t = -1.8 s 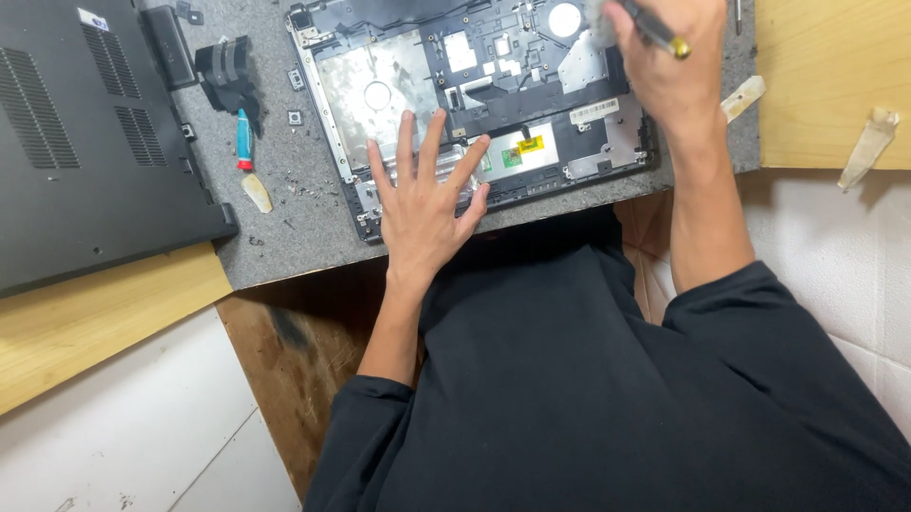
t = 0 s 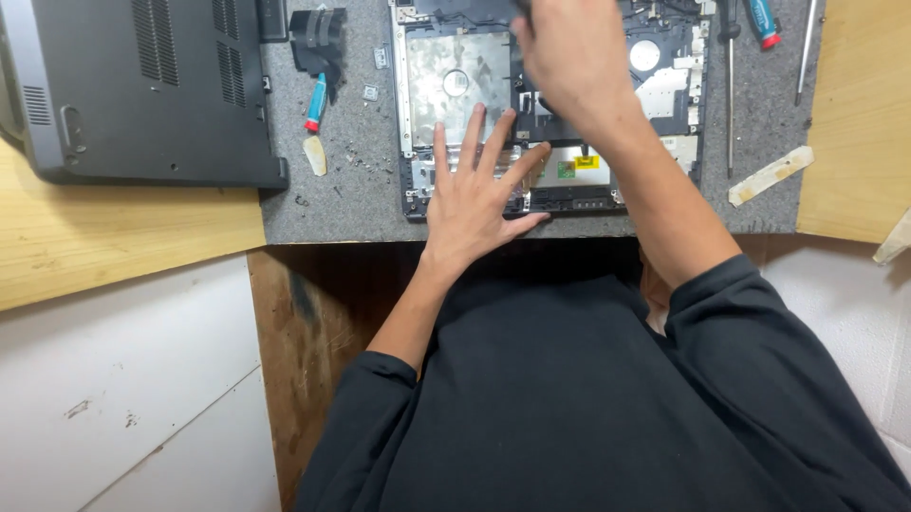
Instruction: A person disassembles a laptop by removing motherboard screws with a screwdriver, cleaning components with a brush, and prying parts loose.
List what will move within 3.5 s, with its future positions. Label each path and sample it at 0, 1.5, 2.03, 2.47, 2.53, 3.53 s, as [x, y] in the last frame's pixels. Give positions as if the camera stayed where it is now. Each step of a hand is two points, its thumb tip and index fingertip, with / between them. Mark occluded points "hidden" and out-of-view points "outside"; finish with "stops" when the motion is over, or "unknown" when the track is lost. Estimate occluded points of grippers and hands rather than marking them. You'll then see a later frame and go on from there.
black-handled paintbrush with yellow tip: hidden [454, 33] [476, 51] [447, 34] [442, 32] [375, 94]

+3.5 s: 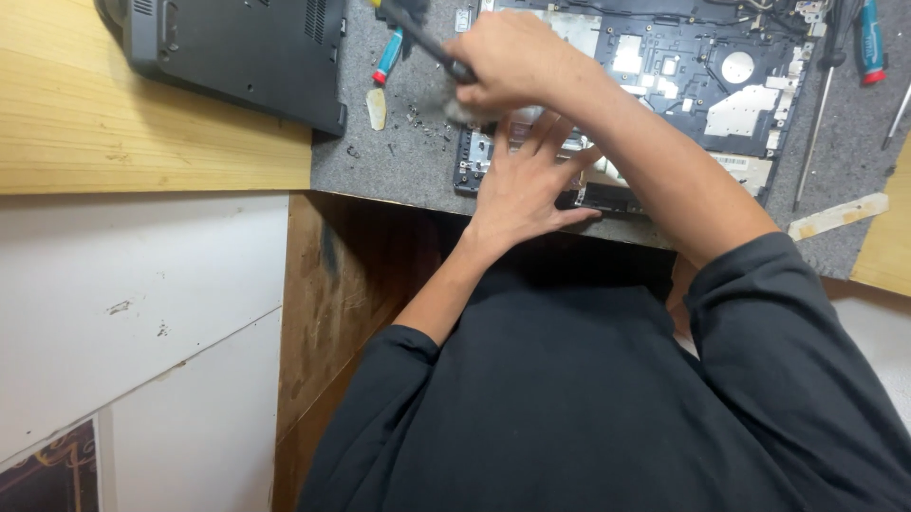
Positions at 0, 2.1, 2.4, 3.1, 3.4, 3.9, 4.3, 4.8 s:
black-handled paintbrush with yellow tip: [447, 60] hidden hidden [833, 71] [835, 81] [820, 96] [817, 89] [812, 80]

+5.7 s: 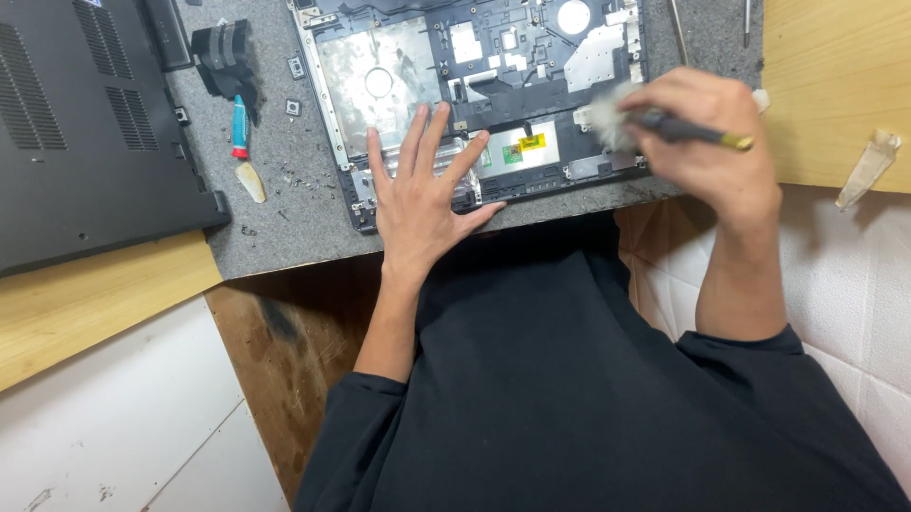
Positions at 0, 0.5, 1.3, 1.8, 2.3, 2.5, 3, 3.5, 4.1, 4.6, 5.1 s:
black-handled paintbrush with yellow tip: [660, 124] [675, 107] [715, 115] [659, 94] [633, 67] [679, 12] [649, 33] [604, 27] [654, 14] [648, 22] [668, 21]
right hand: [638, 122]/[622, 108] [643, 112]/[641, 99] [682, 106]/[684, 104] [628, 83]/[641, 89] [600, 80]/[617, 101] [651, 9]/outside [633, 41]/[633, 57] [576, 24]/[590, 35] [601, 22]/[610, 24] [613, 26]/[623, 40] [624, 13]/[631, 21]

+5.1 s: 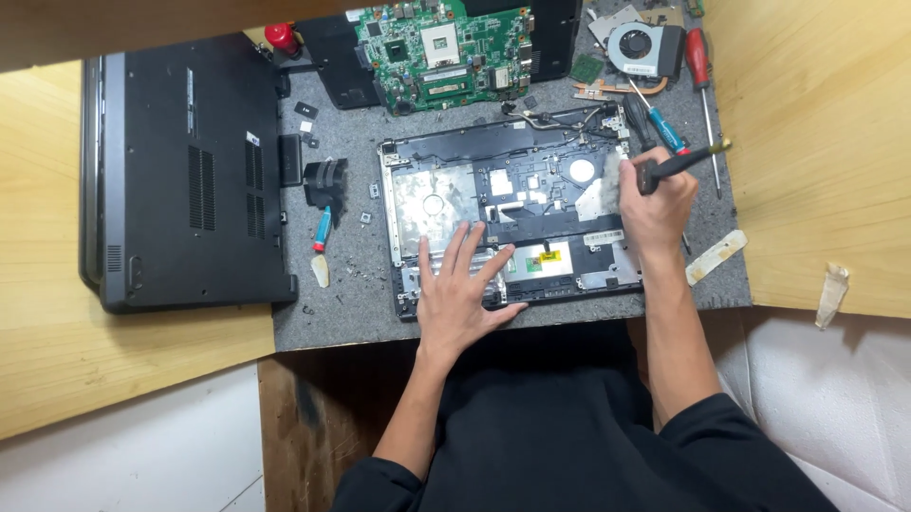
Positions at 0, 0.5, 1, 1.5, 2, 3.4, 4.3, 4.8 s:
black-handled paintbrush with yellow tip: [656, 172] [637, 184] [658, 164] [624, 175] [634, 168] [619, 176] [607, 192] [612, 188]
left hand: [526, 305]/[514, 249] [526, 304]/[514, 248] [526, 303]/[514, 246] [528, 303]/[514, 246] [526, 304]/[512, 247] [527, 301]/[513, 245] [535, 281]/[509, 237] [516, 270]/[511, 241]
right hand: [622, 165]/[627, 171] [612, 187]/[621, 201] [626, 158]/[632, 169] [602, 172]/[616, 191] [612, 165]/[612, 175] [599, 178]/[599, 170] [587, 193]/[589, 186] [588, 190]/[592, 183]

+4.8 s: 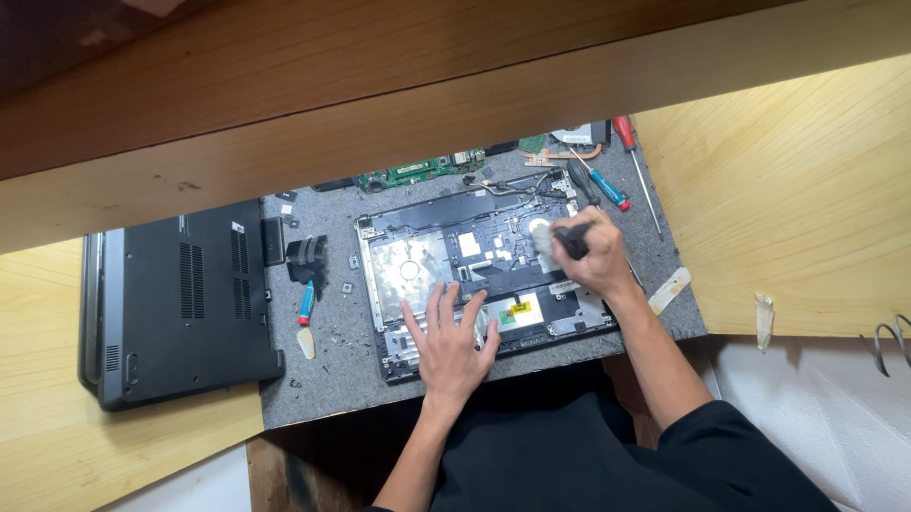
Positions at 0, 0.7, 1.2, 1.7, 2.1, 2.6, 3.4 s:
black-handled paintbrush with yellow tip: [569, 238] [585, 219] [587, 198] [578, 175] [569, 162] [553, 196] hidden
left hand: [492, 321]/[484, 294] [487, 320]/[481, 294] [489, 316]/[480, 292] [486, 316]/[479, 294] [487, 314]/[480, 293] [487, 314]/[480, 292] [473, 177]/[453, 174]
right hand: [549, 241]/[552, 235] [569, 219]/[568, 217] [572, 195]/[572, 187] [561, 199]/[574, 190] [573, 176]/[568, 177] [533, 194]/[532, 190] unknown

